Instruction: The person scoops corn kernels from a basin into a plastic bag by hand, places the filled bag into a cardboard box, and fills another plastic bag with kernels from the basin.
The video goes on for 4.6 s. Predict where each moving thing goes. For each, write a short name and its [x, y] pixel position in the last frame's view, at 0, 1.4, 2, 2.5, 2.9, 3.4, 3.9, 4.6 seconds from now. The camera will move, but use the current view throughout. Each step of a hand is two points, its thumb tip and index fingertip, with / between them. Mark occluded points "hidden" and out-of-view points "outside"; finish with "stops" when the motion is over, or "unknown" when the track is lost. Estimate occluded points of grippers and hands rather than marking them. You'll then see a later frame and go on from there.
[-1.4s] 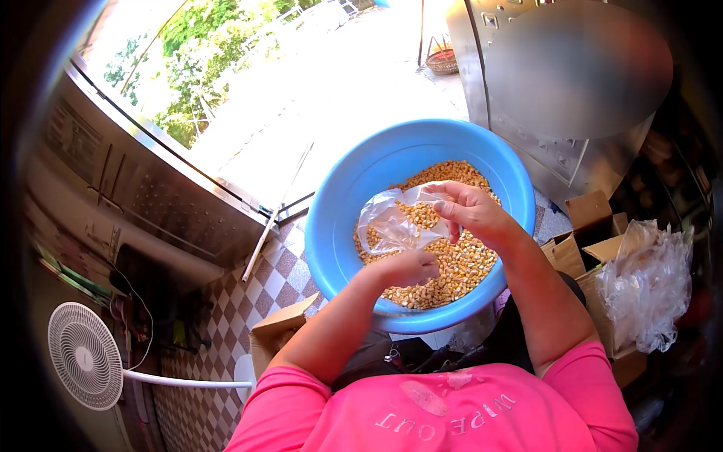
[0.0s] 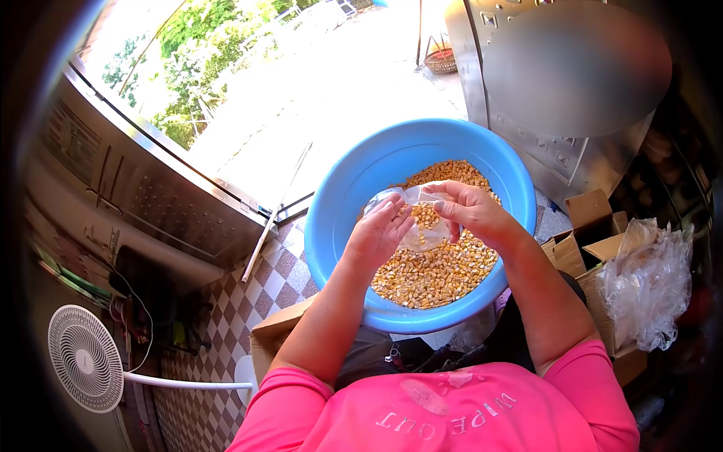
left hand: [389, 203]/[402, 195] [424, 284]/[420, 282] [407, 214]/[419, 208] [398, 215]/[399, 203] [387, 227]/[384, 227] [344, 189]/[356, 198] [307, 177]/[319, 176] [314, 215]/[324, 207]
right hand: [436, 204]/[426, 196] [436, 205]/[425, 194] [436, 205]/[426, 197] [436, 206]/[425, 195] [437, 202]/[425, 191] [454, 176]/[449, 179] [488, 139]/[480, 123] [468, 175]/[454, 159]

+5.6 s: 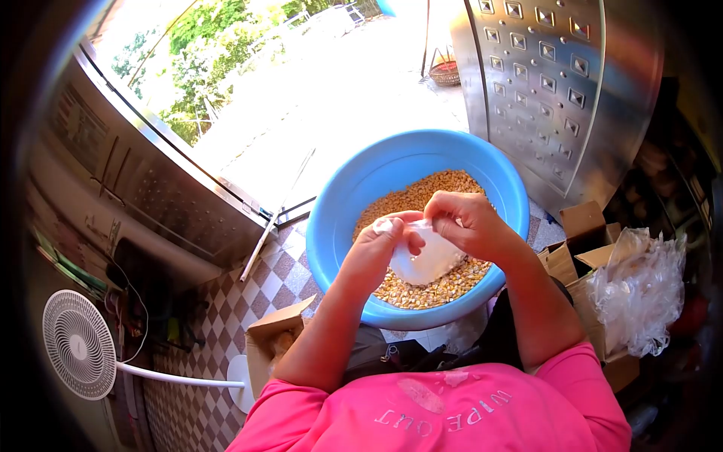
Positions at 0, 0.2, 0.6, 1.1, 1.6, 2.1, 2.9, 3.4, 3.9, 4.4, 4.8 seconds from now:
clear plastic bag: [426, 255] [419, 261] [424, 250] [337, 249] [241, 326] [262, 341] [283, 344] [284, 342] [284, 342] [284, 342] hidden
left hand: [402, 222]/[421, 222] [395, 220]/[417, 217] [404, 223]/[409, 221] [278, 212]/[294, 210] [196, 298]/[206, 292] [237, 336]/[241, 331] [266, 358]/[270, 355] [288, 370]/[288, 368] [281, 370]/[276, 364] [258, 366]/[254, 360] [273, 296]/[276, 287]
right hand: [436, 223]/[433, 223] [429, 242]/[429, 244] [437, 219]/[429, 215] [457, 203]/[450, 202] [486, 216]/[479, 209] [501, 222]/[495, 213] [499, 225]/[493, 219] [497, 225]/[492, 220] [497, 225]/[491, 219] [498, 227]/[493, 217] [599, 254]/[597, 239]

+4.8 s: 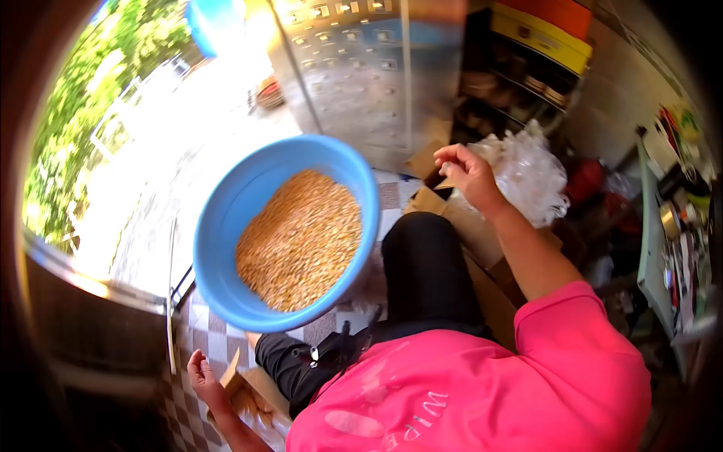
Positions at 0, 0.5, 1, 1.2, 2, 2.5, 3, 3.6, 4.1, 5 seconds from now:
clear plastic bag: hidden hidden hidden hidden [491, 157] [485, 160] [479, 159] [474, 154] [451, 161] [488, 193]
left hand: [201, 360]/[199, 351] [265, 289]/[266, 283] stops
right hand: [447, 167]/[438, 157] [542, 193]/[540, 185] [503, 192]/[498, 174] [485, 209]/[482, 203] [486, 173]/[492, 177] [475, 149]/[477, 149] [502, 132]/[502, 131] [516, 155]/[514, 146] [467, 162]/[465, 160] [496, 204]/[498, 200]

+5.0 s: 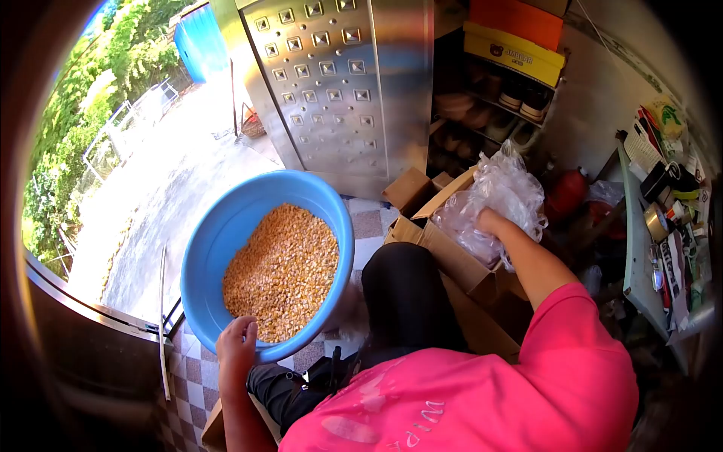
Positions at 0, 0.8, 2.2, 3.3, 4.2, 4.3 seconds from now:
clear plastic bag: [465, 217] [477, 143] [232, 242] [252, 255] stops
left hand: [253, 324]/[250, 321] [252, 324]/[250, 321] [217, 254]/[227, 242] [208, 284]/[208, 283] [208, 285]/[235, 278] [223, 284]/[234, 281]
right hand: [474, 227]/[476, 222] [488, 161]/[485, 159] [264, 243]/[263, 225] [292, 201]/[288, 200] [287, 207]/[288, 207] [284, 203]/[286, 207]

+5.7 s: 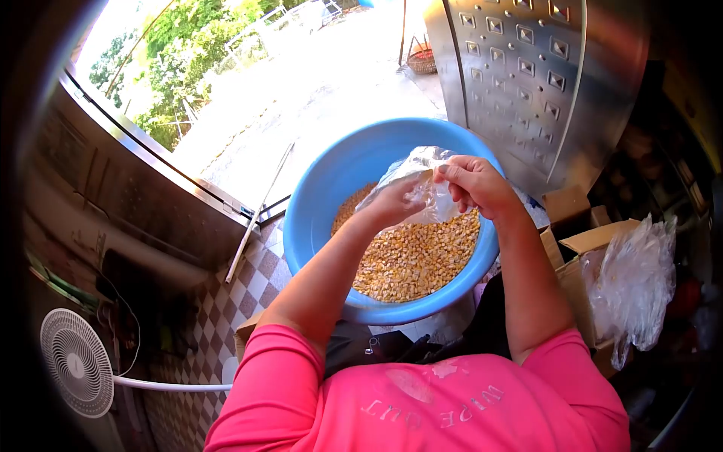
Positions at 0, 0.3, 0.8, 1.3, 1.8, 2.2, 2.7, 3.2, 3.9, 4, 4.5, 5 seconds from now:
left hand: [423, 204]/[422, 184] [428, 209]/[427, 211] [433, 274]/[430, 270] [403, 203]/[411, 201] [414, 211]/[423, 209] [421, 275]/[415, 275] [405, 203]/[411, 197] [414, 256]/[403, 243] [405, 207]/[412, 200] [400, 197]/[407, 188] [425, 267]/[418, 258] [412, 231]/[411, 238]
right hand: [442, 167]/[440, 180] [451, 153]/[438, 165] [448, 160]/[438, 170] [436, 172]/[432, 184] [438, 173]/[433, 183] stops

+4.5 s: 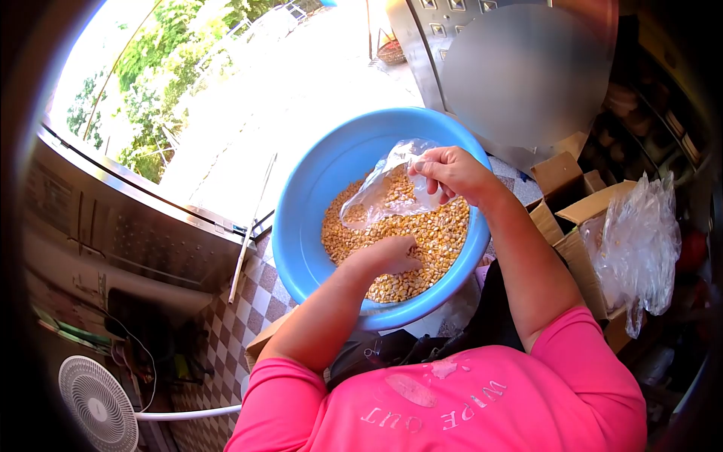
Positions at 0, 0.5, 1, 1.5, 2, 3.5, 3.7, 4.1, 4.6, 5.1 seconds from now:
left hand: [419, 260]/[411, 251] [400, 226]/[400, 233] [405, 208]/[406, 194] [409, 267]/[403, 267] [391, 198]/[397, 190] [408, 260]/[402, 254] [407, 267]/[400, 265] [398, 228]/[402, 232] [408, 216]/[416, 211] [420, 268]/[416, 265]

